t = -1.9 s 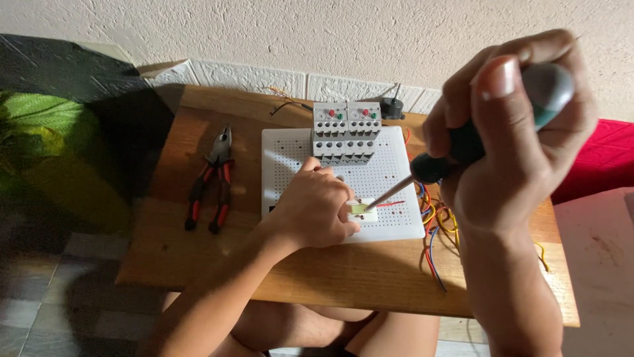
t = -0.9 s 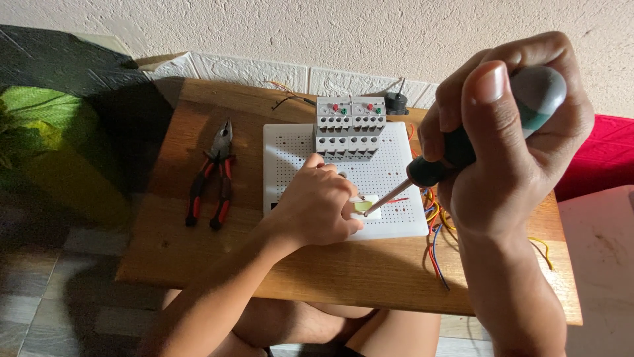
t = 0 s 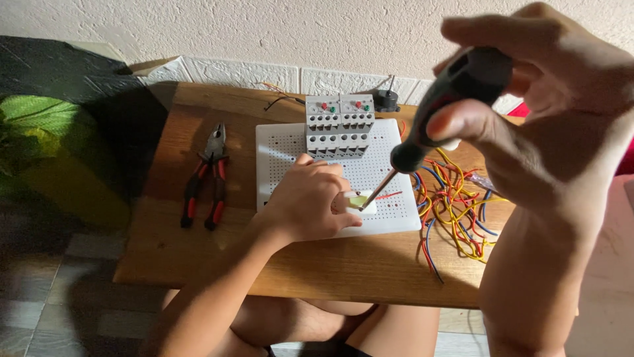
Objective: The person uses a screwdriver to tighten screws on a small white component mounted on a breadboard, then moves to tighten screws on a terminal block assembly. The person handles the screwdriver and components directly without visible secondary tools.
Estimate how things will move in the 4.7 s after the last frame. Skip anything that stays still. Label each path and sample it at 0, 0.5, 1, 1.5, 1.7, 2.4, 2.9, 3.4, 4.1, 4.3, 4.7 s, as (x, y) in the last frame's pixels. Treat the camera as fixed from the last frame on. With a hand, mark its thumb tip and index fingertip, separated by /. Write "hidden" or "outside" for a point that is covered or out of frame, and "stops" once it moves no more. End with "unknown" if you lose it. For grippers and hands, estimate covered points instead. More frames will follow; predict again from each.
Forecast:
screwdriver with dark green handle: (432, 125) (418, 114) (415, 113) (414, 121) (414, 124) (419, 130) (433, 133) (414, 143) (415, 152) stops
left hand: (361, 224)/(334, 223) (358, 218)/(349, 200) (358, 219)/(349, 198) (356, 223)/(344, 207) (355, 225)/(344, 206) (356, 223)/(338, 210) (354, 224)/(333, 212) (352, 222)/(338, 205) stops
right hand: (436, 122)/(459, 29) (441, 80)/(444, 28) (454, 56)/(449, 82) (473, 77)/(442, 53) (458, 84)/(441, 43) (393, 129)/(446, 42) (426, 118)/(476, 38) (393, 156)/(438, 46) (435, 141)/(439, 62) (401, 170)/(436, 65) (393, 178)/(439, 64)

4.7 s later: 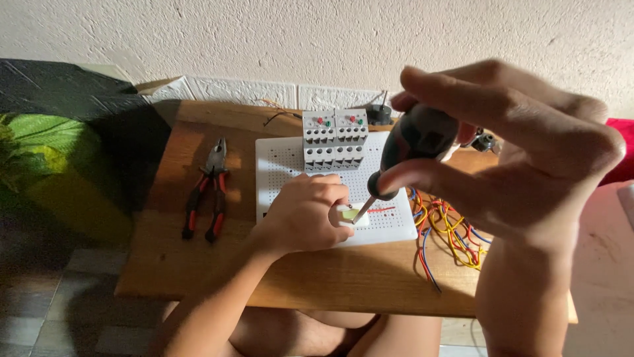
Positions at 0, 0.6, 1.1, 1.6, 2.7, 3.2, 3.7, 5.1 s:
screwdriver with dark green handle: (400, 160) (406, 173) (410, 162) (410, 167) (407, 161) (408, 164) (411, 169) (399, 166)
right hand: (378, 185)/(415, 81) (378, 199)/(418, 110) (379, 181)/(422, 90) (356, 187)/(419, 92) (439, 146)/(412, 75) (426, 153)/(407, 86) (447, 154)/(415, 87) (372, 175)/(376, 94)

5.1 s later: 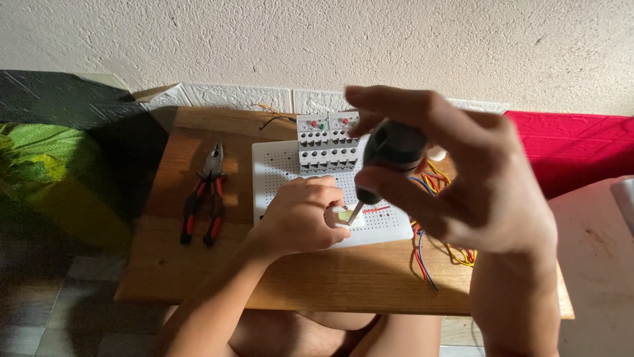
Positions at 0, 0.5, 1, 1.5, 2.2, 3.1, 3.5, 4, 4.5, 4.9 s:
screwdriver with dark green handle: (382, 165) (398, 127) (394, 125) (397, 124) (386, 131) (386, 136) (387, 131) (395, 127) (393, 128) (400, 126)
left hand: (341, 232)/(327, 218) (344, 232)/(335, 219) (340, 232)/(325, 229) (343, 232)/(332, 227) (346, 233)/(339, 214) (347, 233)/(342, 209) stops
right hand: (358, 175)/(358, 96) (379, 113)/(404, 47) (378, 109)/(399, 50) (385, 110)/(407, 45) (348, 133)/(382, 51) (350, 146)/(392, 61) (358, 119)/(395, 55) (353, 118)/(405, 38) (365, 131)/(408, 47) (368, 118)/(413, 46)

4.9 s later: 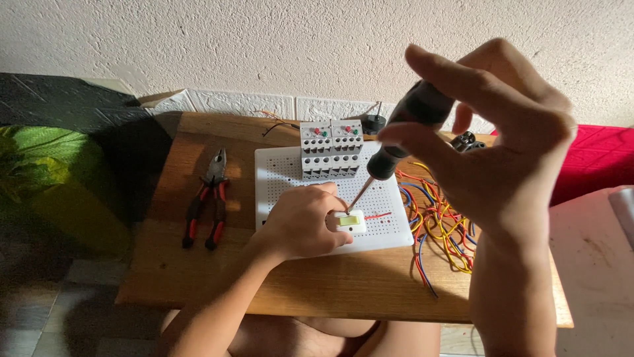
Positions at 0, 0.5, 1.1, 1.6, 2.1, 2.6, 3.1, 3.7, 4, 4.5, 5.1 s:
screwdriver with dark green handle: (403, 136) (397, 134) (395, 131) (387, 133) (392, 133) (406, 135) (393, 141) (401, 134) (393, 137) (381, 146) (394, 136)
left hand: (349, 241)/(343, 216) (348, 240)/(343, 215) (350, 241)/(338, 223) (350, 242)/(342, 218) (351, 242)/(341, 221) (351, 242)/(342, 221) (350, 243)/(340, 226) (348, 242)/(327, 237) (348, 240)/(334, 236) (351, 242)/(343, 216) (350, 243)/(344, 214)
right hand: (372, 127)/(417, 60) (370, 127)/(411, 49) (380, 103)/(404, 55) (394, 107)/(389, 54) (398, 104)/(403, 61) (432, 97)/(425, 62) (430, 115)/(411, 62) (406, 127)/(421, 66) (413, 127)/(403, 74) (374, 134)/(389, 87) (394, 112)/(410, 76)

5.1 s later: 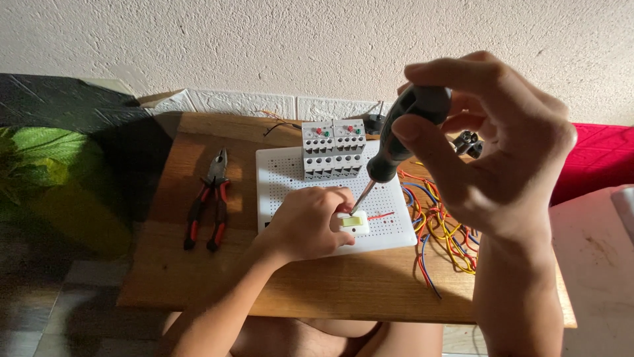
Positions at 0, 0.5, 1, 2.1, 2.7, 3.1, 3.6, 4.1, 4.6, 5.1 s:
screwdriver with dark green handle: (399, 138) (398, 135) (398, 133) (398, 138) (387, 143) (386, 142) (386, 148) (387, 142) (381, 149) (388, 141)
right hand: (400, 113)/(416, 76) (398, 112)/(415, 71) (392, 109)/(413, 67) (367, 128)/(408, 71) (408, 127)/(401, 66) (382, 121)/(394, 71) (396, 124)/(388, 82) (399, 115)/(389, 75) (402, 127)/(383, 89) (396, 122)/(396, 74)

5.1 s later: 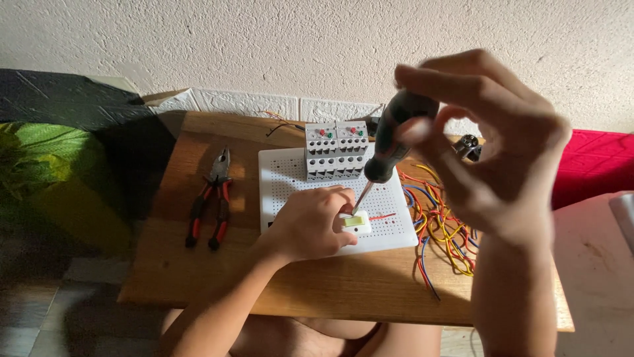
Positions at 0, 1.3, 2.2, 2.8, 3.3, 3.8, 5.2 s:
screwdriver with dark green handle: (393, 140) (402, 131) (406, 137) (403, 136) (409, 130) (401, 137) (326, 160)
left hand: (352, 242)/(346, 217) (353, 243)/(346, 215) (354, 245)/(346, 217) (346, 177)/(355, 209) (355, 195)/(358, 202) (358, 204)/(358, 201) (338, 208)/(326, 204)
right hand: (401, 121)/(402, 75) (392, 103)/(421, 63) (425, 105)/(424, 72) (388, 106)/(421, 64) (398, 91)/(429, 61) (380, 107)/(416, 69) (340, 159)/(345, 89)

